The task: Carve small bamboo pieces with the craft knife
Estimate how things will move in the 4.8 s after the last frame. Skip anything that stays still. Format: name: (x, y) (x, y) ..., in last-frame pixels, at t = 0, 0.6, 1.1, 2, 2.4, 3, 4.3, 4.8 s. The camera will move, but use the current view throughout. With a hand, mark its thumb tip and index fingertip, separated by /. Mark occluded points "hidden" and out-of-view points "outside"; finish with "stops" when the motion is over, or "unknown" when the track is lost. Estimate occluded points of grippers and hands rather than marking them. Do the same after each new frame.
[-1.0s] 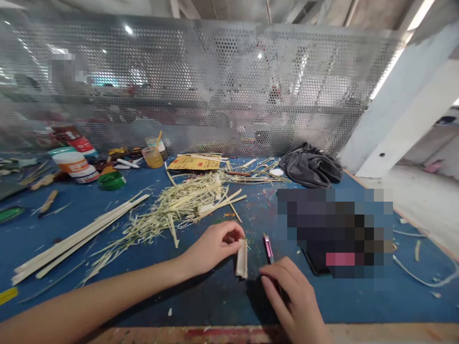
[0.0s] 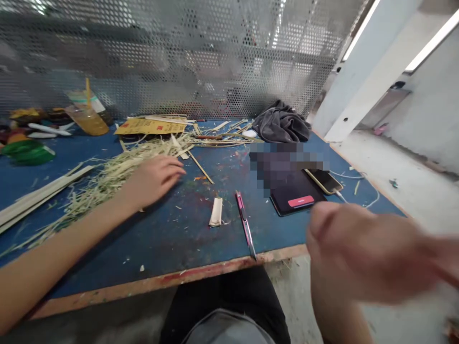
small flat bamboo piece: (216, 211) (216, 218) (211, 225) (209, 235) (209, 238) (211, 239) (214, 235) (214, 235)
pink and black craft knife: (246, 225) (257, 223) (255, 215) (257, 238) (248, 242) (247, 260) (242, 272) (242, 279)
left hand: (181, 176)/(184, 177) (202, 224)/(215, 233) (202, 222)/(212, 227) (207, 233)/(213, 234) (206, 236)/(212, 239) (207, 238)/(214, 236) stops
right hand: (310, 207)/(283, 238) (261, 215)/(258, 200) (250, 220)/(260, 228) (227, 241)/(229, 249) (220, 244)/(217, 248) (228, 255)/(220, 261) (232, 252)/(224, 255) (228, 254)/(226, 268)

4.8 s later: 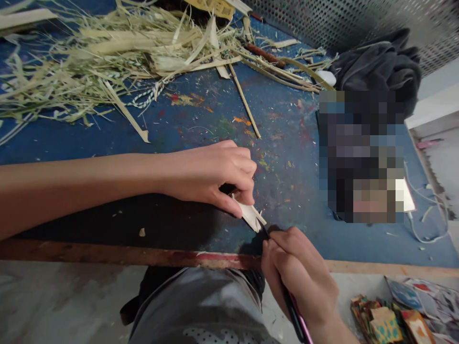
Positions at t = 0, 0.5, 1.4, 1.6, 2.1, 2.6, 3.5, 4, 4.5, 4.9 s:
small flat bamboo piece: (250, 215) (246, 227) (244, 222) (244, 222) (244, 222) (253, 212) (252, 210) (251, 209) (253, 209) (248, 218)
pink and black craft knife: (290, 301) (302, 296) (329, 284) (329, 280) (320, 288) (341, 285) (322, 297) (331, 296) (322, 296) (356, 316)
left hand: (241, 218)/(245, 211) (241, 223)/(252, 224) (242, 212)/(249, 207) (242, 212)/(248, 207) (235, 212)/(246, 207) (241, 218)/(244, 199) (242, 212)/(242, 201) (243, 210)/(244, 202) (243, 210)/(244, 201) (242, 210)/(249, 207)

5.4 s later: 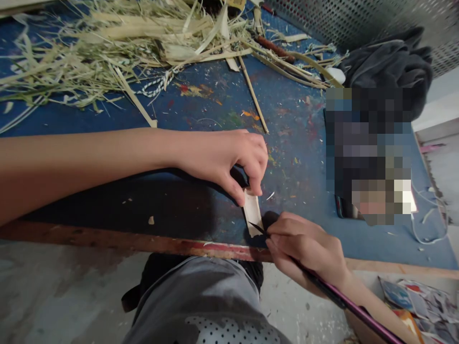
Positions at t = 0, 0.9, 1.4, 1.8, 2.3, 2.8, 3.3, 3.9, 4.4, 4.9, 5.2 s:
small flat bamboo piece: (252, 213) (256, 215) (256, 215) (256, 215) (257, 215) (259, 214) (257, 213) (259, 215) (249, 224) (250, 243) (249, 244)
pink and black craft knife: (331, 290) (311, 307) (302, 307) (298, 309) (293, 311) (300, 310) (307, 310) (364, 323) (326, 312) (332, 319) (320, 333)
left hand: (244, 206)/(256, 202) (248, 210)/(250, 203) (247, 211)/(250, 205) (249, 212)/(250, 205) (250, 211)/(250, 207) (250, 213)/(250, 206) (249, 211)/(250, 204) (246, 212)/(250, 206) (243, 213)/(254, 214) (244, 233)/(252, 232) (247, 233)/(252, 233)
right hand: (272, 251)/(279, 269) (281, 247)/(281, 267) (276, 248)/(270, 266) (272, 248)/(269, 269) (273, 256)/(270, 281) unknown

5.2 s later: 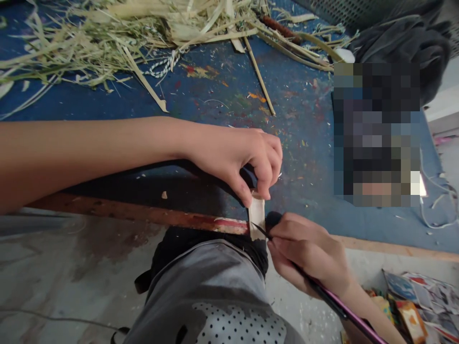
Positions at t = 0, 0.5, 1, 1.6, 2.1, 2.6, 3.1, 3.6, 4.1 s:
small flat bamboo piece: (257, 217) (260, 216) (264, 216) (264, 215) (264, 214) (268, 210) hidden hidden hidden
pink and black craft knife: (326, 294) (318, 306) (301, 307) (288, 311) (286, 314) (401, 312) (316, 166) stops
left hand: (254, 207)/(259, 207) (252, 206)/(258, 208) (255, 207)/(261, 206) (257, 209)/(254, 202) (255, 209)/(254, 202) (257, 203)/(264, 194) unknown
right hand: (275, 251)/(278, 272) (284, 258)/(291, 289) (282, 255)/(281, 281) (277, 250)/(267, 268) (283, 259)/(269, 277) (386, 229)/(392, 230) unknown

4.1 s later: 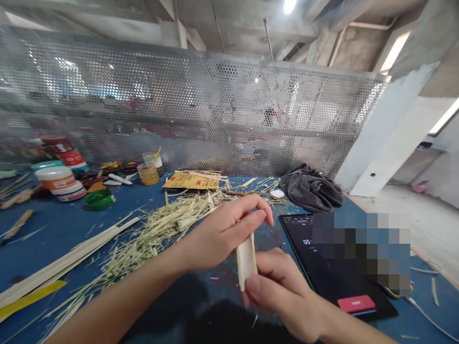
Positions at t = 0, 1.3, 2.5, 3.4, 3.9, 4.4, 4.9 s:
small flat bamboo piece: (247, 260) (267, 225) (274, 218) (258, 235) (258, 221) (250, 231) (261, 209)
left hand: (272, 215)/(272, 230) (264, 239)/(277, 221) (275, 223)/(258, 246) (275, 217)/(268, 239) (265, 202)/(264, 223) (263, 240)/(266, 234) (259, 215)/(255, 222)
right hand: (244, 281)/(248, 315) (267, 227)/(276, 256) (271, 243)/(270, 273) (259, 264)/(265, 299) (276, 293)/(270, 292) (266, 213)/(256, 237) (263, 185)/(262, 193)

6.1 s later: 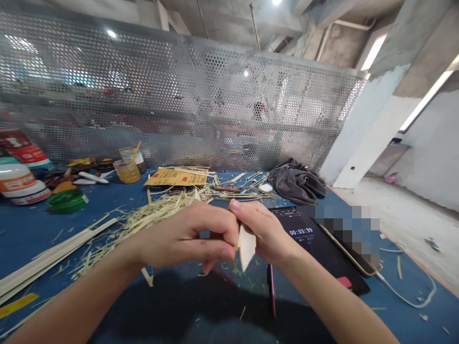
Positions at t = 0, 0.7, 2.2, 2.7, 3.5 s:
small flat bamboo piece: (247, 247) (240, 202) (222, 210) (223, 219) (224, 247)
left hand: (242, 253)/(221, 268) (232, 202)/(220, 220) (224, 187)/(223, 229) (218, 195)/(211, 219) (236, 220)/(218, 239)
right hand: (230, 202)/(238, 238) (247, 176)/(235, 205) (230, 228)/(212, 220) (213, 230)/(218, 234) (238, 234)/(247, 253)

